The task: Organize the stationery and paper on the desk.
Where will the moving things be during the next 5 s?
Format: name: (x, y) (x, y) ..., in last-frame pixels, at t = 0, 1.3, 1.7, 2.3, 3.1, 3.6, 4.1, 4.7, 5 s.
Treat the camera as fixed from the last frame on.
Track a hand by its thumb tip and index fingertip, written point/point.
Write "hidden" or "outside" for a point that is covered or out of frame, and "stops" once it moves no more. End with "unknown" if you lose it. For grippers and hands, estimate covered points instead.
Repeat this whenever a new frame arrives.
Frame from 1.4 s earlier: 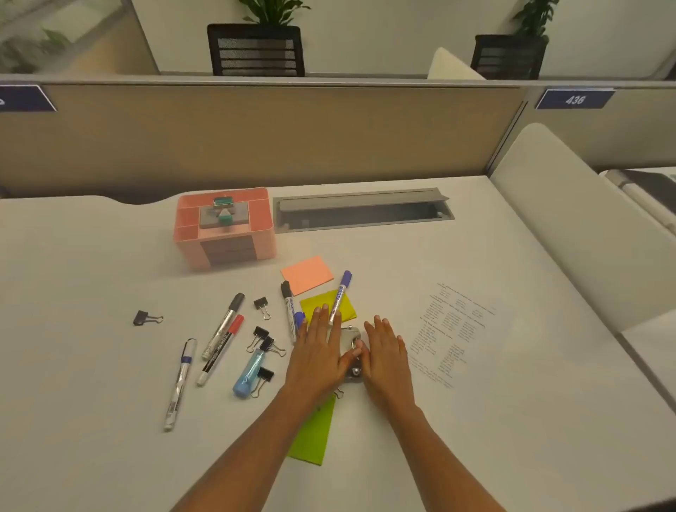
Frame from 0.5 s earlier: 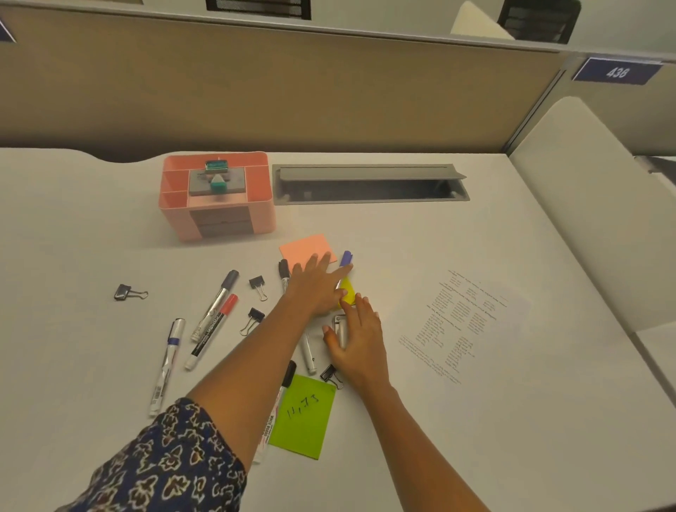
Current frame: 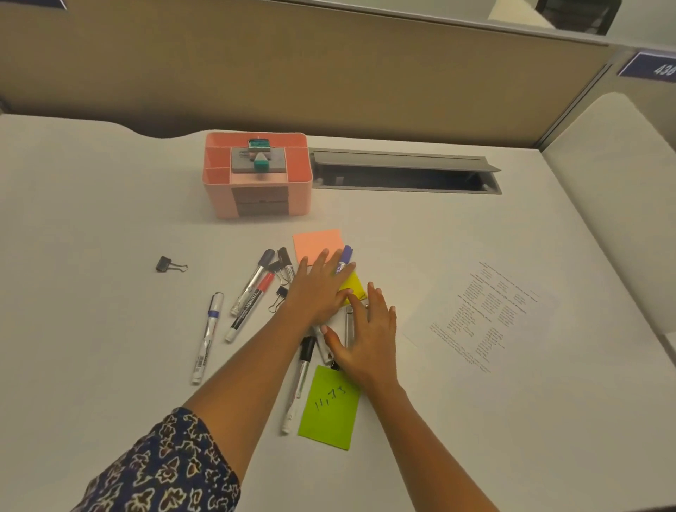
printed paper sheet: (484, 318) (484, 318) (484, 318) (484, 318) (482, 313) (470, 305) (400, 272) (374, 249) (374, 247)
orange sticky note pad: (318, 245) (244, 248) (202, 247) (174, 245) (187, 245) stops
yellow sticky note pad: (352, 286) (278, 290) (240, 286) (219, 284) (198, 288) stops
green sticky note pad: (331, 408) (269, 409) (231, 402) (203, 399) (204, 386) stops
grey metal hole punch: (350, 325) (292, 317) (253, 312) (229, 320) (235, 319) stops
blue-capped marker: (343, 261) (269, 263) (229, 258) (202, 256) (198, 278) stops
blue-capped marker: (321, 343) (223, 347) (185, 345) (172, 343) (175, 322) stops
black-capped marker: (286, 264) (209, 263) (166, 262) (139, 263) (146, 279) stops
grey-capped marker: (251, 282) (179, 271) (133, 273) (102, 273) (114, 267) stops
red-capped marker: (249, 306) (183, 296) (136, 296) (106, 299) (118, 303) stops
white marker with blue band: (207, 338) (163, 325) (116, 333) (112, 373) (116, 369) stops
black-capped marker: (298, 384) (232, 387) (192, 385) (166, 385) (165, 378) stops
light blue stapler: hidden (219, 363) (176, 365) (149, 368) (142, 358) stops
black binder clip: (169, 265) (160, 264) (125, 257) (103, 257) stops
black binder clip: (276, 270) (202, 265) (160, 268) (130, 269) stops
black binder clip: (281, 295) (197, 299) (153, 301) (126, 302) stops
black binder clip: hidden (271, 356) (232, 351) (222, 351) (209, 350) stops
left hand: (350, 287)/(351, 258) (273, 295)/(276, 262) (233, 291)/(236, 258) (211, 278)/(215, 251) (403, 310)/(409, 288) (424, 322)/(424, 294) (377, 317)/(361, 288) (355, 288)/(338, 260) (355, 285)/(337, 258)
right hand: (325, 324)/(351, 288) (239, 356)/(272, 306) (198, 353)/(231, 302) (197, 332)/(225, 290) (463, 343)/(480, 330) (485, 339)/(507, 328) (429, 295)/(440, 277) (403, 266)/(414, 248) (403, 264)/(413, 247)

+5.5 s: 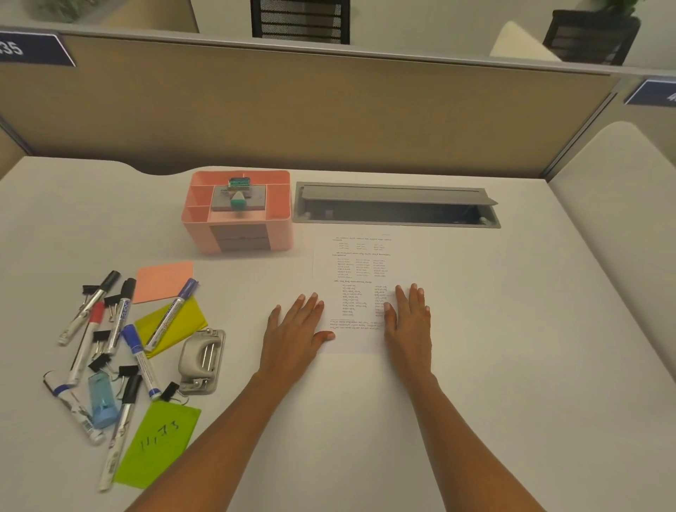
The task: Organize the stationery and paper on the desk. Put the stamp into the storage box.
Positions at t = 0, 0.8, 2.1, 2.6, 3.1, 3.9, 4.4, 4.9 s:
teal-handled stamp: (239, 192) (239, 192) (239, 192) (239, 192) (253, 184) (270, 179) (246, 183) (244, 184)
left hand: (329, 329)/(316, 297) (315, 340)/(315, 306) (312, 330)/(311, 299) (194, 220)/(189, 199) (227, 210)/(221, 186) (232, 192)/(228, 189) (230, 174)/(224, 183) (229, 169)/(224, 178)
right hand: (391, 306)/(403, 287) (372, 318)/(394, 303) (371, 299)/(394, 283) (227, 209)/(253, 197) (241, 189)/(258, 182) (266, 179)/(284, 172) (240, 168)/(261, 162) (230, 169)/(250, 164)

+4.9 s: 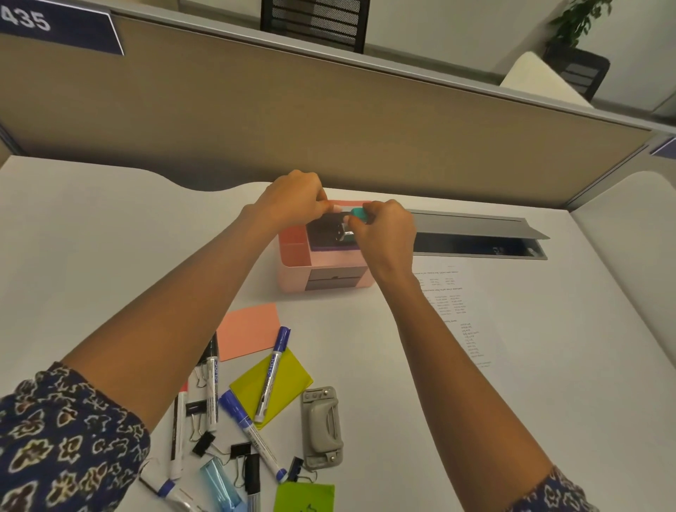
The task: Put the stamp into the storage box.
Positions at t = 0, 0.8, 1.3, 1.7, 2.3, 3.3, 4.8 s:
teal-handled stamp: (351, 224) (346, 219) (369, 221) (498, 279) (567, 388) (542, 386) (527, 380)
left hand: (333, 206)/(320, 212) (334, 204)/(318, 212) (335, 219)/(320, 222) (333, 234)/(320, 229) (436, 360)/(433, 324) (462, 389)/(463, 348) (453, 380)/(461, 345)
right hand: (350, 211)/(365, 204) (344, 209)/(356, 193) (383, 212)/(393, 204) (525, 275)/(540, 270) (583, 388)/(596, 381) (550, 388)/(565, 377) (534, 377)/(545, 368)

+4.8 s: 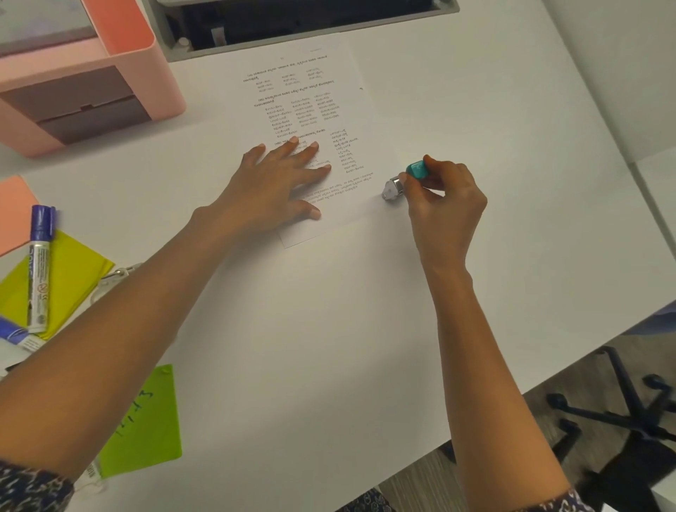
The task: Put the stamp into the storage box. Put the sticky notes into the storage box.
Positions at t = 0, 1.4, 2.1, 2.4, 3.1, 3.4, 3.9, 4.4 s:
teal-handled stamp: (404, 181) (431, 80) outside outside outside stops
orange sticky note pad: (15, 213) (15, 213) (15, 213) (15, 213) (15, 213) (15, 213) (15, 213) (49, 210)
left hand: (320, 209)/(328, 162) (304, 197)/(301, 134) (5, 172)/outside outside (2, 162)/outside outside (5, 255)/outside (8, 224)/outside
right hand: (408, 173)/(425, 158) (456, 59)/(498, 31) outside outside outside outside (69, 231)/(78, 206) (57, 273)/(94, 227)

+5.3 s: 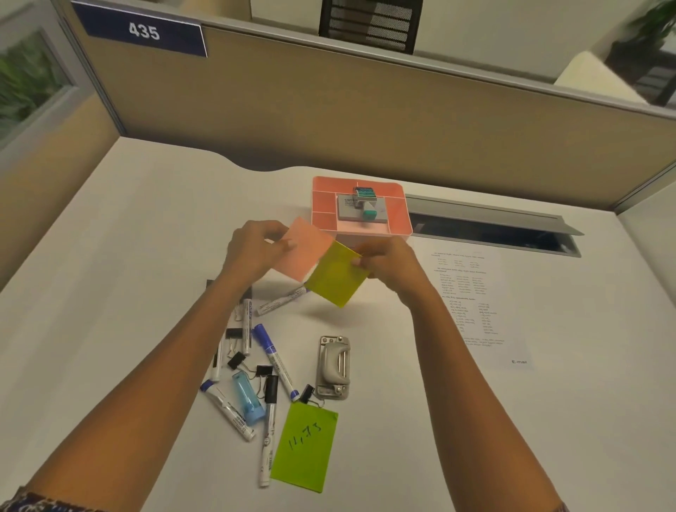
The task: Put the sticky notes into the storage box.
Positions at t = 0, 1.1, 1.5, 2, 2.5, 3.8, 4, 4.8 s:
orange sticky note pad: (303, 249) (400, 109) (409, 121) (393, 151) (387, 182) hidden hidden hidden
yellow sticky note pad: (338, 273) (398, 140) (401, 147) (387, 170) (386, 193) stops
green sticky note pad: (304, 445) (304, 445) (304, 445) (304, 445) (304, 445) (304, 445) (304, 445) (322, 448)
left hand: (297, 240)/(296, 235) (379, 128)/(381, 125) (387, 139)/(384, 129) (375, 157)/(368, 151) (361, 164)/(358, 157) (300, 387)/(295, 378) (298, 404)/(294, 395) (321, 444)/(300, 422)
right hand: (354, 255)/(352, 245) (422, 129)/(421, 123) (423, 132)/(424, 129) (405, 161)/(407, 159) (403, 173)/(406, 171) (304, 375)/(301, 363) (304, 402)/(301, 393) (341, 435)/(345, 420)

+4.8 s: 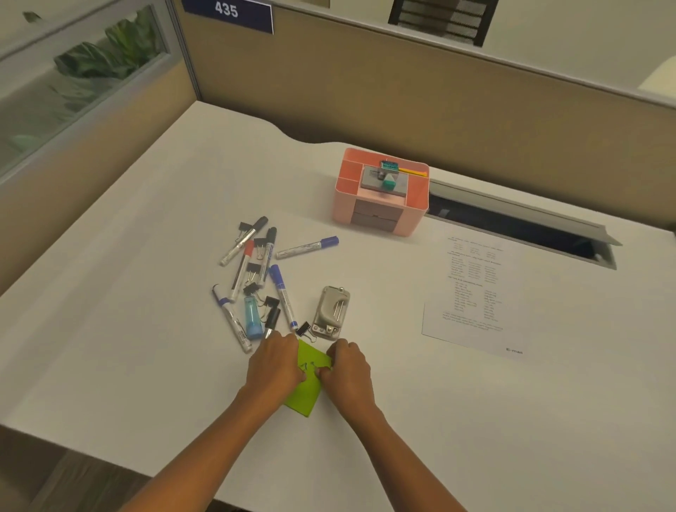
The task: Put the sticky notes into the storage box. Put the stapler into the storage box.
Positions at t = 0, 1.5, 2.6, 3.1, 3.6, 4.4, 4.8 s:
green sticky note pad: (307, 376) (411, 160) (409, 168) stops
grey metal hole punch: (331, 312) (331, 312) (331, 311) (331, 309) (335, 264) (362, 121) (364, 138)
left hand: (307, 370)/(292, 349) (396, 140)/(395, 140) (335, 302)/(316, 295) (330, 311)/(323, 304) (329, 269)/(324, 256) (354, 131)/(351, 124) (358, 148)/(353, 143)
right hand: (324, 365)/(331, 356) (430, 152)/(429, 149) (349, 297)/(360, 306) (343, 307)/(345, 311) (344, 258)/(353, 246) (374, 125)/(376, 116) (379, 138)/(376, 133)

